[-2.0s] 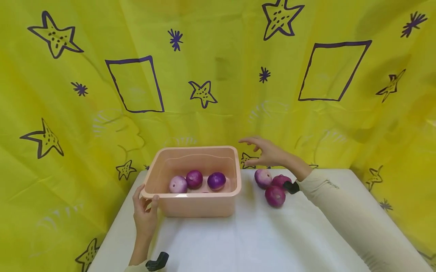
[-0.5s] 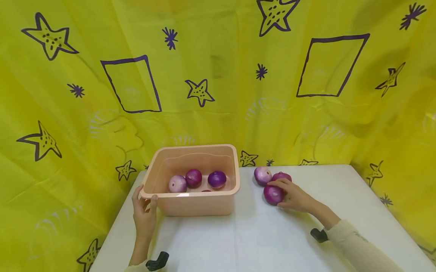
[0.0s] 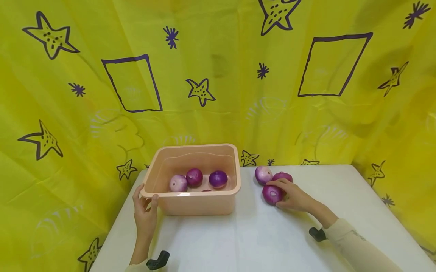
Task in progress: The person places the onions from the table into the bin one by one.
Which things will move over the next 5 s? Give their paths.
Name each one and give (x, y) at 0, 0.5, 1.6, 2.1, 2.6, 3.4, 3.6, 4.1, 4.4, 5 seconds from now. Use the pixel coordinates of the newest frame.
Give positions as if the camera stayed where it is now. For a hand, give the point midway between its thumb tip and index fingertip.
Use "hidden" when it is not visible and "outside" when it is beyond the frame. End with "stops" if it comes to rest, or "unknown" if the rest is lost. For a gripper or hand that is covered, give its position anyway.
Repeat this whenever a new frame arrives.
purple onion: (272, 194) (272, 183) (263, 141) (237, 140) (208, 144) (194, 158) (194, 167) (201, 186) stops
right hand: (276, 195) (274, 184) (265, 143) (239, 142) (210, 145) (194, 160) (193, 160) (193, 158) (200, 153) (236, 146)

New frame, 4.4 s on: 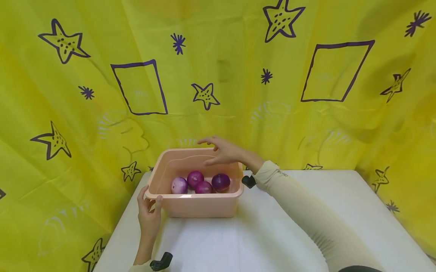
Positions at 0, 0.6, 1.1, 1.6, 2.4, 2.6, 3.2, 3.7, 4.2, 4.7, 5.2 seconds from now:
magenta onion: (286, 184) (286, 184) (286, 184) (285, 184) (288, 184) (287, 183) (288, 175) (284, 156) (280, 152) (253, 146) (219, 148)
right hand: (204, 155) (239, 149) (262, 157) (283, 178) (289, 185) (288, 185) (288, 177) (285, 159) (281, 155) (254, 148) (219, 150)

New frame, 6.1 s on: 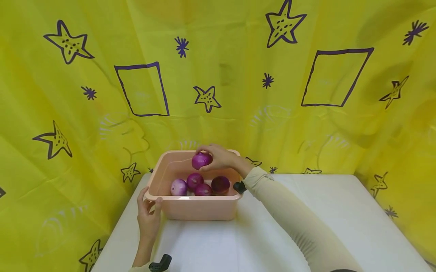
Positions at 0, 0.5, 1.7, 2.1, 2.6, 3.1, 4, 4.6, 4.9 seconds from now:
magenta onion: (202, 161) (209, 185) stops
pale purple and white onion: (266, 183) (266, 183) (266, 183) (266, 183) (266, 182) (266, 183) (266, 183) (268, 168) (269, 154)
right hand: (201, 164) (198, 160) (250, 152) (261, 159) (267, 179) (267, 183) (267, 184) (269, 170) (270, 157)

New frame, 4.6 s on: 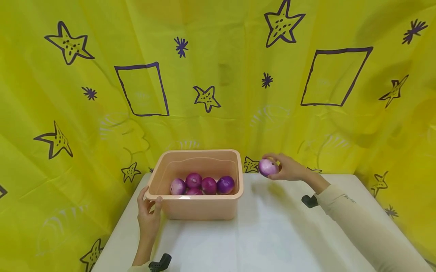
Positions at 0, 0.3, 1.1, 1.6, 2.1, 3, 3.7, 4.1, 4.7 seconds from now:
pale purple and white onion: (268, 168) (268, 154) (250, 145) (218, 148) (197, 155) (181, 172) stops
right hand: (269, 169) (269, 156) (252, 147) (218, 150) (198, 157) (193, 159) (205, 155) (244, 148) (313, 159)

